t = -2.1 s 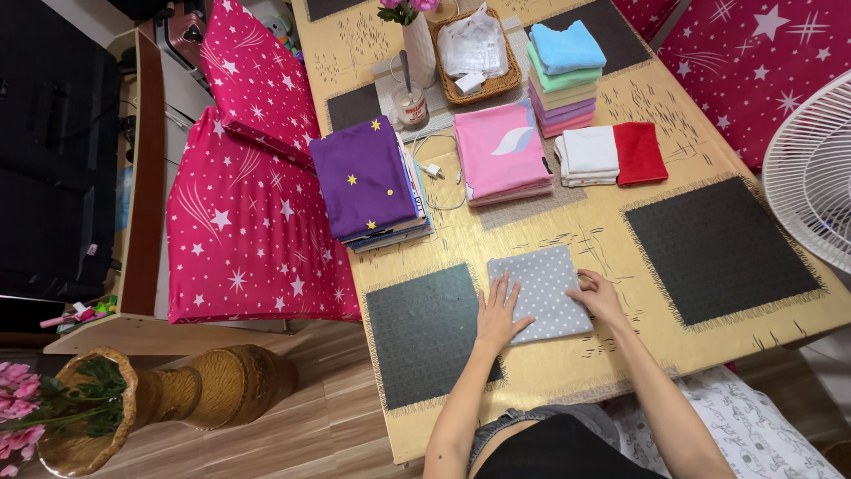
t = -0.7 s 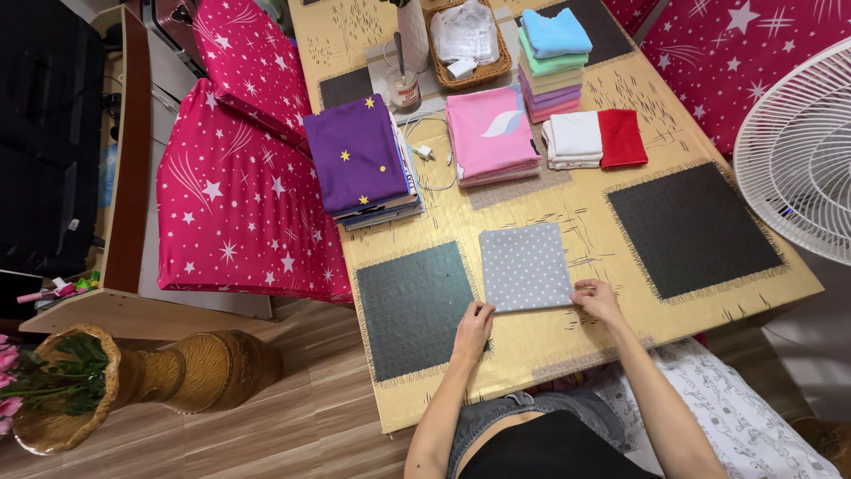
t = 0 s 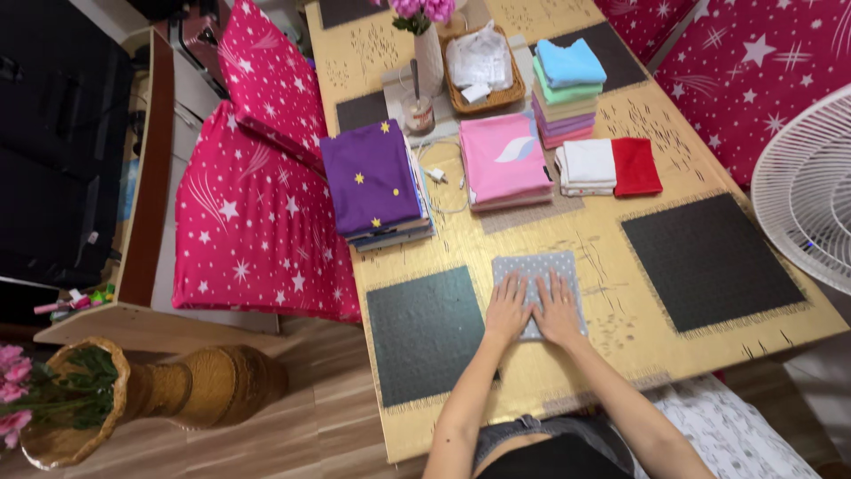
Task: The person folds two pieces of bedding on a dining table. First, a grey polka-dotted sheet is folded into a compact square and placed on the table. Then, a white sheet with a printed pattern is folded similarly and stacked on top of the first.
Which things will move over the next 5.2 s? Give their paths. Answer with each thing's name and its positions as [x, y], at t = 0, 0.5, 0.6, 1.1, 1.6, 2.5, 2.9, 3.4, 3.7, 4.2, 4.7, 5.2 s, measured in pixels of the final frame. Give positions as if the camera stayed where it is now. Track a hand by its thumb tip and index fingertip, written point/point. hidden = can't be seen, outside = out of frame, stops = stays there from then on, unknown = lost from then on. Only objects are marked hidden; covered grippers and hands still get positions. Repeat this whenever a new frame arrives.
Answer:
grey polka-dotted sheet: [539, 293] [539, 292] [542, 299] [543, 331] [543, 332] [519, 328] [509, 340] [507, 344] [521, 352] [608, 287] [704, 222] [698, 239]
left hand: [535, 305]/[523, 276] [537, 308]/[520, 276] [539, 318]/[519, 288] [493, 333]/[488, 319] [488, 326]/[483, 329] [511, 348]/[491, 321] [515, 356]/[514, 328] [483, 358]/[456, 336] [495, 360]/[492, 335] [569, 282]/[569, 265] [658, 199]/[648, 172] [636, 286]/[632, 257]
right hand: [530, 304]/[536, 272] [534, 279]/[553, 250] [525, 284]/[544, 253] [518, 330]/[520, 271] [519, 329]/[522, 268] [541, 322]/[553, 297] [518, 361]/[518, 331] [524, 355]/[557, 326] [546, 359]/[556, 340] [633, 315]/[652, 300] [708, 259]/[728, 260] [668, 305]/[708, 307]

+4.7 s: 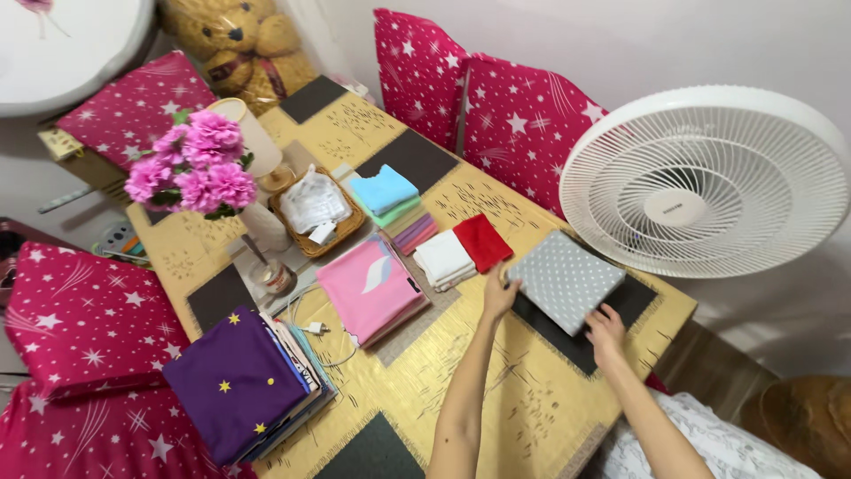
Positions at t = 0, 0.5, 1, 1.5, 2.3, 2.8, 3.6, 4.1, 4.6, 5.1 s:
grey polka-dotted sheet: [565, 279] [577, 306] stops
white printed sheet: [698, 446] [698, 446] [698, 446] outside [704, 470] outside [464, 473] [478, 450] [472, 472] [448, 421]
left hand: [522, 276]/[502, 255] [545, 365]/[529, 336] outside/[605, 444] outside outside/[704, 463] [618, 458]/[619, 445] [260, 459]/[231, 453] outside outside/[290, 464] [169, 438]/[168, 433]
right hand: [585, 310]/[601, 299] [580, 370]/[610, 352] outside outside outside/[767, 472] [645, 470]/[652, 430] [515, 475]/[530, 435] outside [518, 442]/[511, 399] [494, 236]/[483, 225]

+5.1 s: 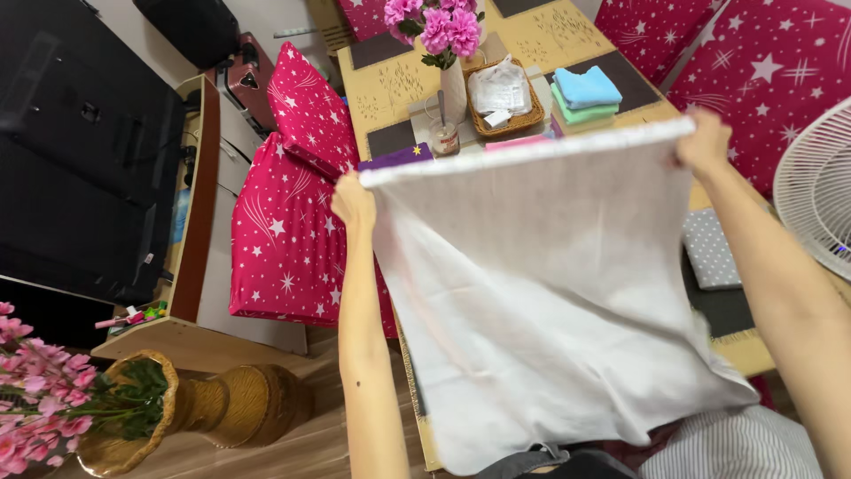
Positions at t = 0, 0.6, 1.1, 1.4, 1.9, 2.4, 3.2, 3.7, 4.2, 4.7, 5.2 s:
white printed sheet: [539, 293] [547, 254] [556, 285] [558, 300] [554, 290] [554, 301] [554, 305] [552, 304] [546, 305] [546, 304] [567, 305]
left hand: [360, 184]/[359, 181] [339, 186]/[342, 177] [369, 345]/[374, 328] [397, 398]/[398, 379] [377, 355]/[375, 339] [373, 396]/[373, 385] [386, 392]/[373, 391] [530, 338]/[521, 318] [644, 374]/[651, 348] [643, 372]/[650, 350] [524, 343]/[512, 322]
right hand: [685, 130]/[677, 118] [732, 94]/[723, 63] [749, 265]/[741, 239] [736, 326]/[725, 301] [739, 284]/[728, 270] [729, 327]/[747, 318] [725, 337]/[743, 327] [749, 333]/[754, 332] [732, 323]/[735, 321] [724, 332]/[728, 329] [756, 314]/[772, 312]

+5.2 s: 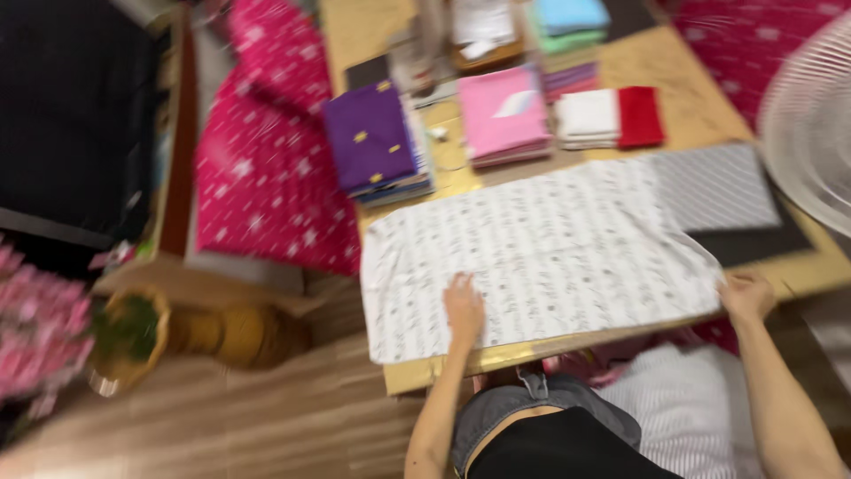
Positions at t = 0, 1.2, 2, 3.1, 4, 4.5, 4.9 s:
white printed sheet: [532, 259] [499, 267] [478, 261] [463, 267] [472, 270] [490, 266] [501, 262]
left hand: [480, 296]/[470, 275] [366, 230]/[367, 234] [354, 221]/[353, 227] [351, 312]/[344, 308] [354, 335]/[365, 339] [339, 334]/[351, 334] [364, 332]/[368, 334]
right hand: [712, 273]/[729, 272] [393, 297]/[391, 266] [384, 220]/[384, 203] [373, 285]/[373, 262] [380, 303]/[383, 275] [483, 287]/[496, 263] [672, 297]/[710, 295]

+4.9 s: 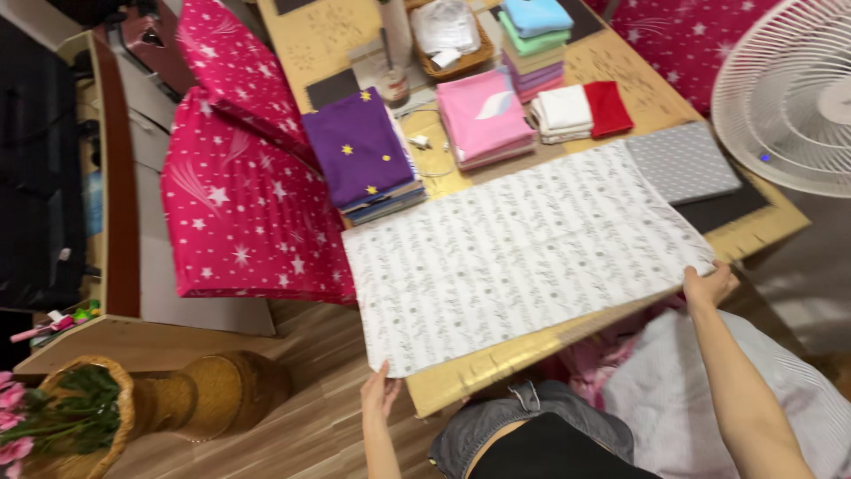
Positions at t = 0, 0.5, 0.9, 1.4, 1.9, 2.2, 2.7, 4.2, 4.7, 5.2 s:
white printed sheet: [521, 255] [526, 265] [529, 265] [536, 263] [532, 267] [542, 264] [538, 261] [542, 263] stops
left hand: [389, 355]/[392, 357] [380, 374]/[379, 374] [376, 378]/[377, 377] [377, 375]/[377, 375] [373, 374]/[376, 386] [384, 374]/[384, 373] [561, 311]/[541, 284] [595, 330]/[597, 323] [588, 327]/[584, 305] [563, 320]/[550, 295]
right hand: [688, 261]/[720, 253] [696, 252]/[702, 256] [689, 257]/[691, 250] [697, 250]/[700, 243] [702, 263]/[702, 258] [703, 275]/[700, 260] [693, 281]/[695, 273] [707, 271]/[705, 267] [700, 274]/[701, 276] [695, 271]/[707, 249]

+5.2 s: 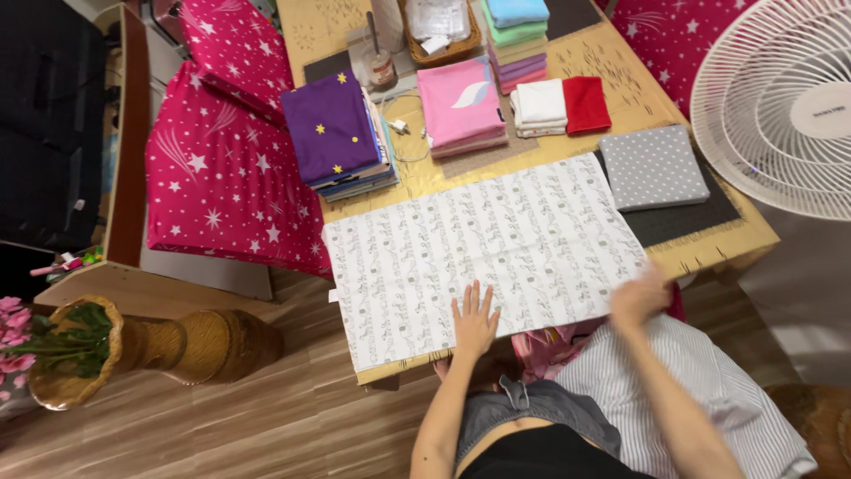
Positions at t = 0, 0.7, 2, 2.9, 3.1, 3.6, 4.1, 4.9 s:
white printed sheet: [481, 257] [474, 256] [474, 256] [474, 256] [461, 260] [481, 256] [463, 263] [448, 277]
left hand: [497, 312]/[488, 287] [487, 314]/[480, 289] [458, 273]/[451, 253] [456, 275]/[448, 255] [455, 274]/[447, 253] [505, 266]/[493, 247] [566, 226]/[541, 206] [487, 273]/[488, 269]
right hand: [627, 279]/[641, 258] [592, 255]/[614, 234] [479, 280]/[474, 259] [542, 228]/[546, 206] [558, 228]/[571, 199] [606, 210]/[604, 179] [552, 201]/[549, 174] [490, 305]/[489, 323]

